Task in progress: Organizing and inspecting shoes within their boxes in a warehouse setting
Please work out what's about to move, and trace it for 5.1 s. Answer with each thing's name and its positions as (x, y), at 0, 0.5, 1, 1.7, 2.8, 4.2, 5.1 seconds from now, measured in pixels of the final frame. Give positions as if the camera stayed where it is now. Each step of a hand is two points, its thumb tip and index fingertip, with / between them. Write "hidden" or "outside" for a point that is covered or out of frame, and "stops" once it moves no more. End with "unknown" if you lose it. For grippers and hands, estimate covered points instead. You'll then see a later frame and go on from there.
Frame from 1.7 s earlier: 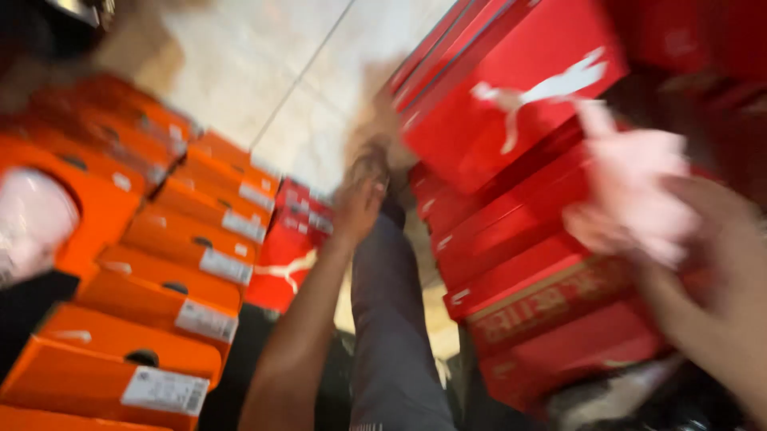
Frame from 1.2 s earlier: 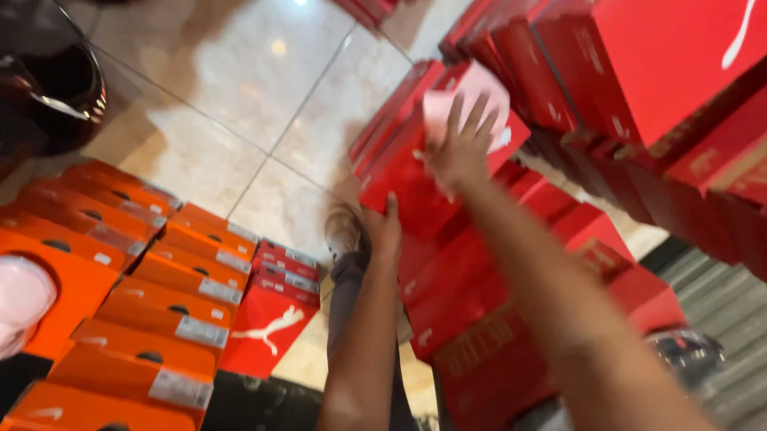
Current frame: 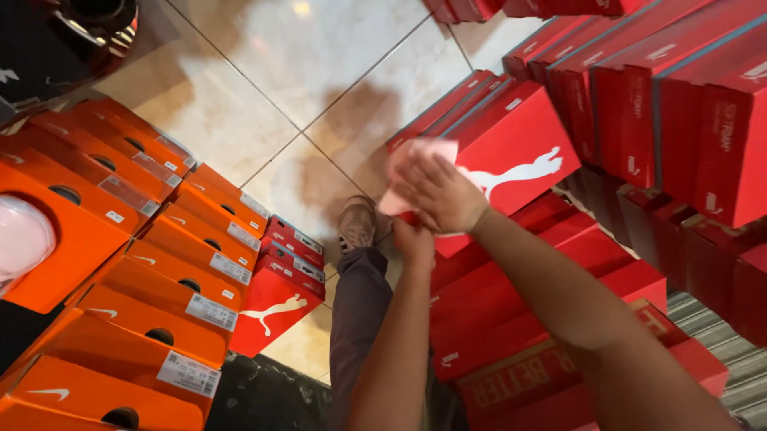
pink cloth: (415, 168) (527, 132) (683, 382) outside outside (706, 409) outside
red Puma shoebox: (497, 162) (470, 176) (426, 297) outside outside outside outside
dark sneaker wrapped in plastic: outside outside outside outside outside (580, 383) outside
left hand: (420, 211)/(410, 205) (409, 202)/(407, 200) (297, 358)/(302, 300) outside outside outside outside
right hand: (413, 212)/(391, 179) (551, 87)/(526, 121) (759, 330)/(698, 299) outside outside outside/(586, 374) outside

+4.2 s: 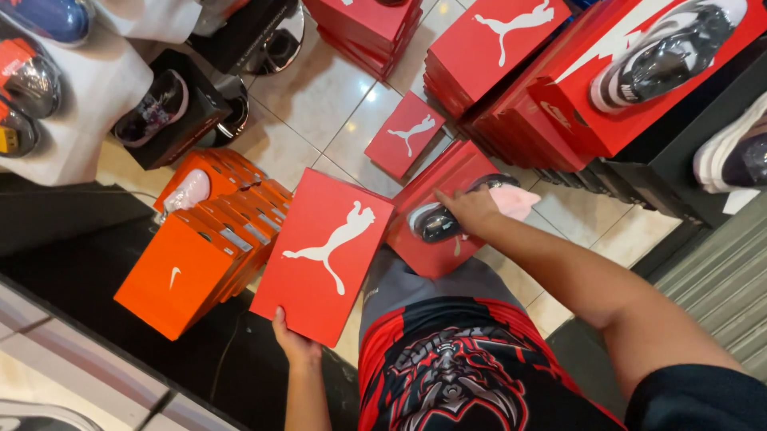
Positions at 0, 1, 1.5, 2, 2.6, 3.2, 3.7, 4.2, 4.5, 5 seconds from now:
pink cloth: (513, 200) (645, 208) (710, 147) (534, 204) (491, 184) (512, 176) (540, 238) (461, 269) (477, 297) (483, 293)
red Puma shoebox: (324, 255) (408, 244) (454, 244) (455, 236) (453, 227) (448, 234) (466, 225) (471, 261) (468, 265) (479, 266)
dark sneaker wrapped in plastic: (453, 213) (650, 155) (688, 123) (672, 100) stops
left hand: (280, 308)/(286, 291) (356, 269)/(344, 250) (407, 245)/(377, 225) (402, 233)/(384, 223) (404, 231)/(384, 216) (399, 232)/(382, 219) (407, 242)/(383, 221) (422, 327)/(400, 291) (411, 316)/(396, 292) (410, 308)/(399, 289)
right hand: (463, 240)/(439, 192) (668, 157)/(653, 163) (705, 167)/(698, 157) (537, 198)/(551, 190) (424, 189)/(439, 186) (499, 206)/(507, 184) (556, 216)/(548, 208) (482, 288)/(468, 265) (486, 321)/(466, 294) (496, 296)/(492, 307)

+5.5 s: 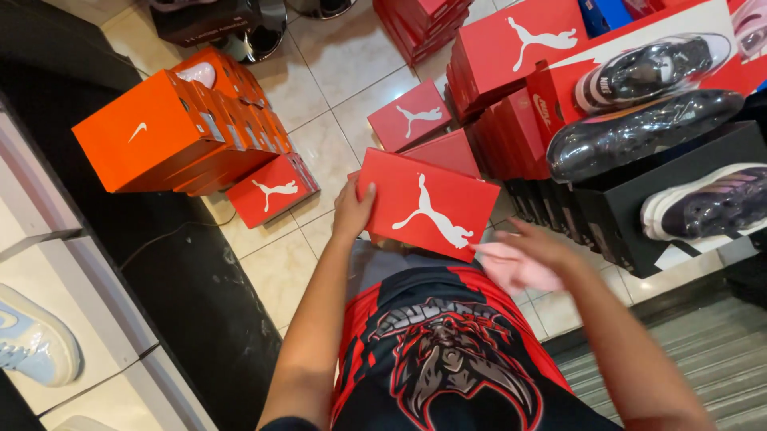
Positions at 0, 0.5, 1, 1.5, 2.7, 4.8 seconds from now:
pink cloth: (515, 267) (455, 249) (287, 214) (292, 192) (306, 187) (311, 192)
red Puma shoebox: (427, 206) (391, 199) (246, 210) (272, 196) (295, 176) (259, 187)
left hand: (376, 181)/(360, 172) (336, 189)/(327, 186) (214, 231)/(224, 237) (242, 213)/(240, 223) (224, 222)/(230, 229) (228, 227)/(238, 232)
right hand: (488, 239)/(496, 227) (426, 219)/(435, 212) (261, 197)/(284, 188) (276, 176)/(291, 168) (306, 183)/(305, 174) (321, 175)/(311, 182)

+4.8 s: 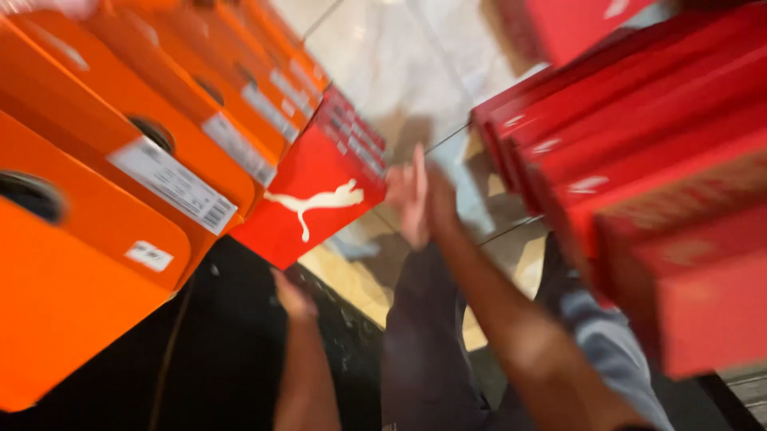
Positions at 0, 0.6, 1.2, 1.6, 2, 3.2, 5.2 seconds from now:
pink cloth: (411, 201) (623, 380) outside outside outside outside (725, 407)
red Puma shoebox: (587, 22) (587, 22) outside (567, 15) outside (683, 223) (735, 188)
left hand: (272, 265)/(285, 258) (489, 205)/(491, 191) (536, 14)/(495, 28) (550, 11)/(530, 3) outside outside/(683, 317) outside/(706, 310)
right hand: (420, 160)/(404, 179) (712, 422)/(661, 324) outside outside outside outside (754, 363)/(763, 387)

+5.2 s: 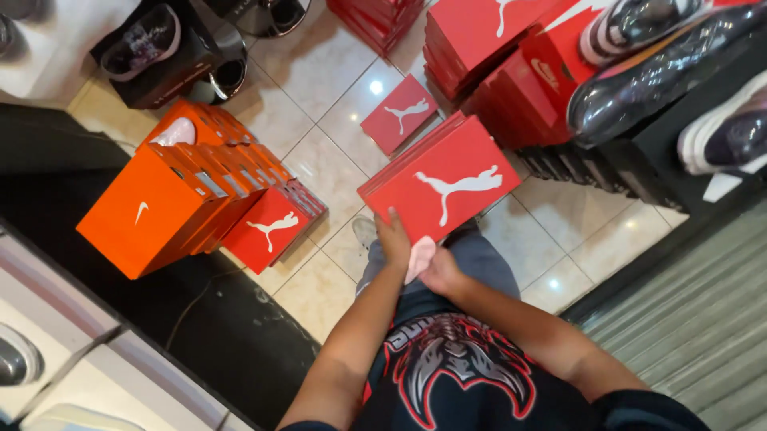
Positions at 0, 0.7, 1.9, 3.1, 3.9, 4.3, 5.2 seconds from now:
pink cloth: (421, 257) (395, 243) (422, 249) (403, 216) (392, 248) (280, 317) (248, 279)
red Puma shoebox: (443, 186) (433, 194) (462, 220) (476, 221) (429, 188) (309, 250) (272, 234)
left hand: (393, 206)/(382, 207) (381, 229)/(378, 219) (424, 266)/(425, 243) (383, 226)/(389, 212) (383, 211)/(381, 216) (252, 276)/(272, 284) (239, 253)/(240, 266)
right hand: (426, 236)/(425, 241) (456, 199)/(478, 128) (565, 233)/(559, 226) (584, 222)/(567, 199) (453, 172)/(471, 160) (349, 223)/(356, 201) (280, 222)/(293, 204)

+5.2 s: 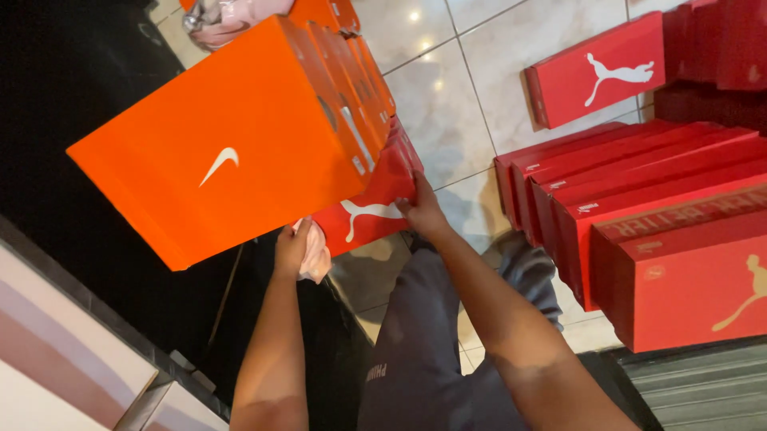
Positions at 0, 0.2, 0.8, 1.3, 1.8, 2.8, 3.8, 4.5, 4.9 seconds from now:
pink cloth: (314, 251) (310, 254) (738, 257) (680, 54) (636, 96) outside outside (713, 244) outside
red Puma shoebox: (369, 204) (363, 202) (353, 210) stops
red Puma shoebox: (597, 72) (597, 72) (597, 72) (597, 72) (590, 87) outside outside (716, 273) (722, 283)
left hand: (311, 215)/(300, 223) (307, 217)/(287, 223) (596, 265)/(602, 220) (537, 112)/(524, 109) (562, 93)/(525, 103) (651, 305)/(609, 273) (701, 332)/(656, 281) (629, 292)/(596, 266) (647, 296)/(611, 264)
right hand: (396, 196)/(414, 168) (397, 205)/(416, 169) (747, 283)/(736, 222) (707, 35)/(724, 3) (645, 79)/(657, 51) outside outside (738, 287)/(717, 246) outside

